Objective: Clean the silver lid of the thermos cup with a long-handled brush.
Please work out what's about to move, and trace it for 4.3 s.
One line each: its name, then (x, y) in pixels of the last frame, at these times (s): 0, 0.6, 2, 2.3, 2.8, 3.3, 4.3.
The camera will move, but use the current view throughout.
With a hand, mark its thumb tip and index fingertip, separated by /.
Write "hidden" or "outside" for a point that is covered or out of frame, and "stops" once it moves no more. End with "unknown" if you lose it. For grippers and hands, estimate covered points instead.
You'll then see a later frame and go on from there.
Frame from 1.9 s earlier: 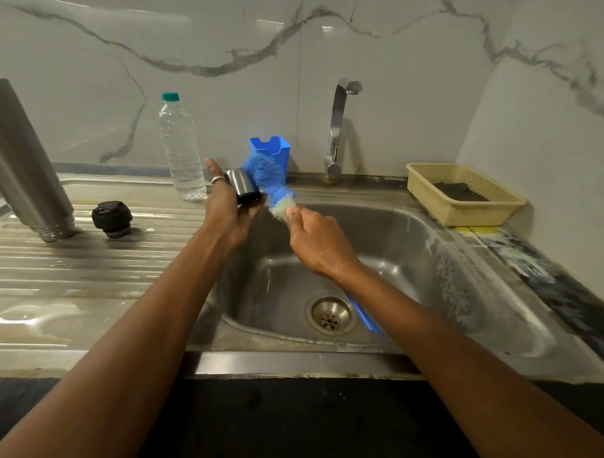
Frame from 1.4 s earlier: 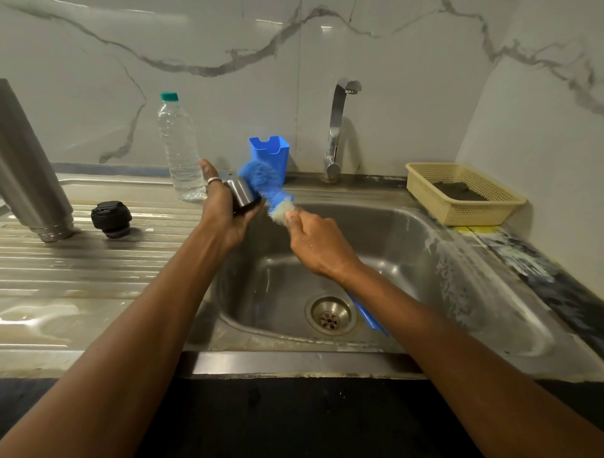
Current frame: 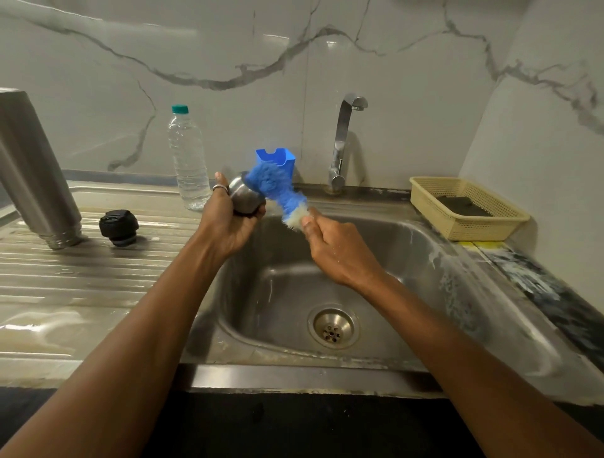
silver thermos lid: (244, 194) (241, 193) (264, 183) (254, 181) (270, 199) (269, 188) (263, 185)
blue long-handled bottle brush: (300, 220) (305, 221) (311, 206) (309, 213) (308, 204) (316, 221) (314, 209)
left hand: (219, 173)/(250, 179) (221, 174)/(246, 179) (252, 169)/(261, 177) (245, 166)/(250, 178) (267, 187)/(265, 183) (262, 181)/(255, 167) (259, 174)/(256, 180)
right hand: (306, 216)/(301, 218) (312, 217)/(306, 208) (309, 210)/(321, 177) (308, 219)/(318, 180) (310, 211)/(312, 172) (311, 226)/(316, 220) (312, 214)/(321, 177)

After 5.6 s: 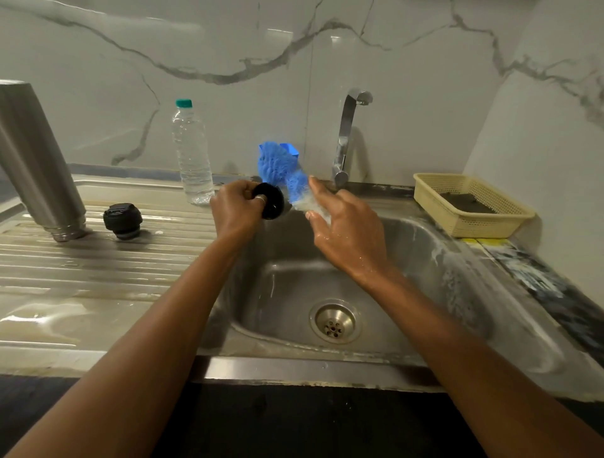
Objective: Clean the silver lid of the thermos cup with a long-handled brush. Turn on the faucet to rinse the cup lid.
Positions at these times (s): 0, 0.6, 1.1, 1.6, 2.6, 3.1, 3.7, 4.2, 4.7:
silver thermos lid: (270, 200) (256, 184) (263, 192) (270, 200) (271, 189) (265, 201) stops
blue long-handled bottle brush: (309, 203) (322, 217) (324, 210) (317, 209) (315, 229) (321, 166) (292, 117) (288, 138) (286, 139)
left hand: (258, 198)/(256, 185) (243, 187)/(241, 184) (249, 194)/(247, 190) (254, 197)/(255, 188) (259, 195)/(260, 185) (250, 203)/(251, 196) (257, 199)/(255, 193) stops
right hand: (309, 210)/(314, 171) (321, 221)/(326, 184) (319, 216)/(330, 181) (316, 215)/(325, 179) (307, 233)/(311, 216) (339, 169)/(331, 141) (306, 100)/(297, 98) (294, 128)/(285, 128) (296, 131)/(285, 125)

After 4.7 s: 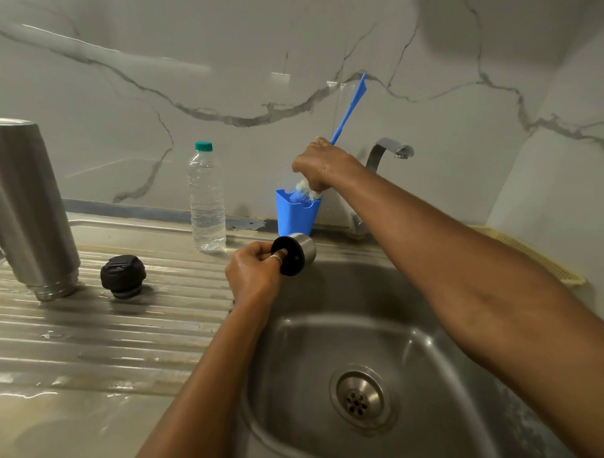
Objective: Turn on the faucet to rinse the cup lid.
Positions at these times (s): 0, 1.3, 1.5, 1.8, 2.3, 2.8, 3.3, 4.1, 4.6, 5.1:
silver thermos lid: (293, 253) (319, 269) (319, 269) (340, 277) (396, 268) (374, 259) (372, 249) (367, 245) (364, 255) (363, 254)
blue long-handled bottle brush: (308, 185) (320, 167) stops
left hand: (279, 249)/(277, 243) (305, 263)/(304, 257) (304, 262)/(303, 256) (324, 268)/(327, 267) (395, 241)/(403, 251) (364, 228)/(369, 251) (360, 248)/(372, 250) (357, 239)/(371, 248) (363, 239)/(377, 248) (348, 257)/(360, 259)
right hand: (320, 177)/(308, 171) (363, 213)/(365, 221) (362, 217)/(363, 224) (348, 248)/(351, 267) (407, 244)/(377, 254) (390, 235)/(370, 255) (360, 255)/(365, 228) (366, 242)/(373, 233) (374, 234)/(372, 244) (376, 238)/(364, 253)

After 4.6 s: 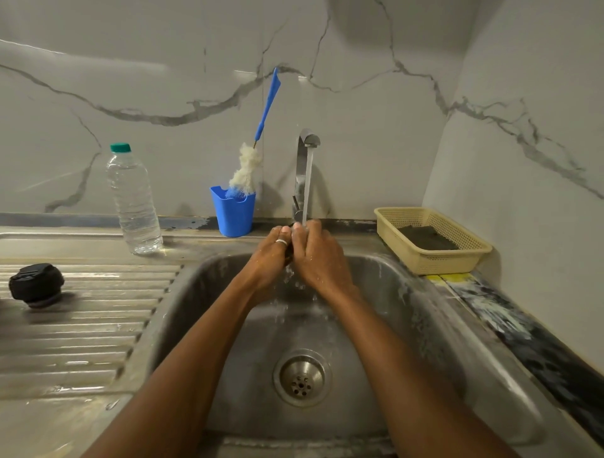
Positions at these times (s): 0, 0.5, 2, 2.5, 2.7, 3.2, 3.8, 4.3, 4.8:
silver thermos lid: (291, 243) (292, 242) (292, 244) (289, 238) (296, 247) (287, 240) (294, 256) (297, 262) (303, 259)
left hand: (287, 228)/(303, 235) (279, 246)/(293, 247) (279, 230)/(304, 252) (280, 243)/(296, 251) (286, 237)/(306, 255) (278, 248)/(296, 255) (263, 236)/(282, 254) (282, 188)/(290, 205) (293, 184)/(303, 199)
right hand: (296, 222)/(301, 232) (299, 225)/(292, 241) (289, 238)/(283, 248) (280, 242)/(292, 261) (292, 241)/(294, 259) (278, 250)/(286, 263) (281, 279)/(295, 248) (284, 279)/(297, 261) (295, 279)/(306, 250)

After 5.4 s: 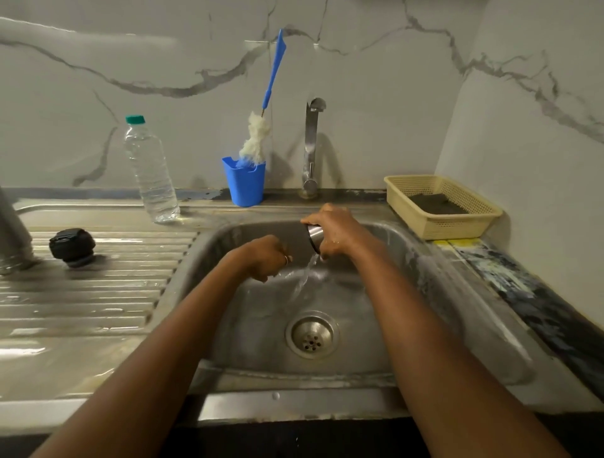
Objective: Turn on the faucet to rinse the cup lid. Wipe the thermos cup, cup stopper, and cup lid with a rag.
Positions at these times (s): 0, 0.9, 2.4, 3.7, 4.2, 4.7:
silver thermos lid: (317, 238) (315, 255) (110, 220) (116, 255) stops
olive green rag: (437, 204) (437, 204) (437, 204) (437, 204) (437, 204) (424, 203)
left hand: (287, 260)/(286, 267) (276, 264)/(285, 263) (134, 242)/(115, 212) (200, 235)/(189, 215) (393, 209)/(389, 188) (405, 211)/(413, 205)
right hand: (322, 254)/(303, 216) (308, 274)/(309, 250) (101, 233)/(108, 222) (182, 214)/(190, 222) (418, 183)/(417, 187) (422, 208)/(429, 209)

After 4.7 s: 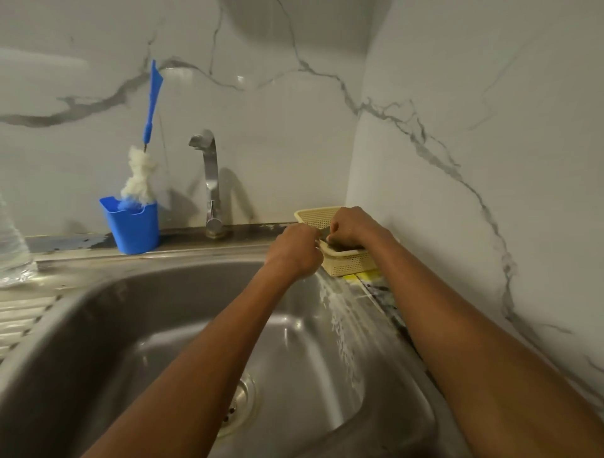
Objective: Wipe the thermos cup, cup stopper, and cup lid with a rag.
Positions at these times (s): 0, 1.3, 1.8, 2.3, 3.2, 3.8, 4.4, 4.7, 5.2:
olive green rag: (330, 237) (189, 273) (51, 345) (67, 315) (46, 347) (69, 336) (87, 347) (49, 300) outside
left hand: (310, 248)/(320, 241) (149, 223)/(151, 243) (37, 215)/(88, 262) outside/(9, 252) outside/(55, 314) (23, 303)/(45, 296) (62, 204)/(97, 242) outside outside
right hand: (330, 241)/(337, 243) (203, 233)/(195, 251) (0, 289)/(33, 312) (125, 262)/(100, 280) (38, 239)/(94, 293) (123, 262)/(129, 294) (132, 279)/(79, 284) (105, 242)/(22, 249) outside

